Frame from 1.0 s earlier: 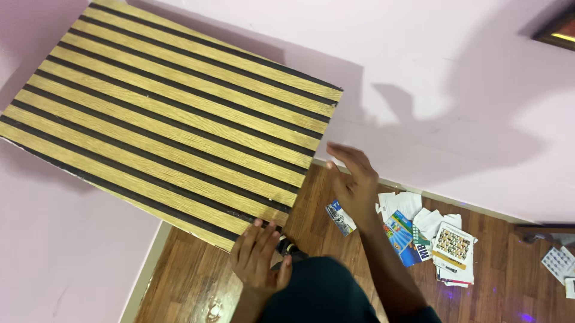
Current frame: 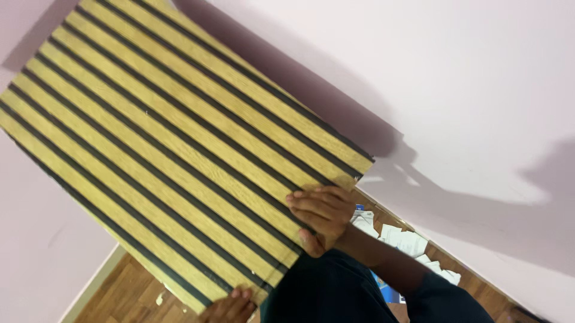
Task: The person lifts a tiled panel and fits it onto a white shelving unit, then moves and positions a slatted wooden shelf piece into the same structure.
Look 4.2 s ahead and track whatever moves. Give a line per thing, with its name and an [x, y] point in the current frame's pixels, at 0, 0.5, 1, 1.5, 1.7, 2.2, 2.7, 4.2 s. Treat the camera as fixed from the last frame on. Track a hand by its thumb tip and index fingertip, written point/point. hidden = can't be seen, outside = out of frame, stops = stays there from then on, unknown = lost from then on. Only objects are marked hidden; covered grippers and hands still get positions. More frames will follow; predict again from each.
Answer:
white shelving unit with slatted wood top: [180, 148] [182, 141] [188, 142] [222, 125] [222, 125] [222, 125] [222, 125] [183, 113]
left hand: [244, 310]/[247, 301] [285, 300]/[280, 278] [285, 308]/[289, 281] outside/[242, 308] outside outside outside/[18, 187] [96, 18]/outside
right hand: [301, 229]/[292, 207] [319, 184]/[306, 173] [329, 185]/[310, 173] [303, 253]/[300, 249] [225, 312]/[225, 310] [142, 288]/[146, 291] [48, 192]/[51, 193] [3, 94]/[13, 91]

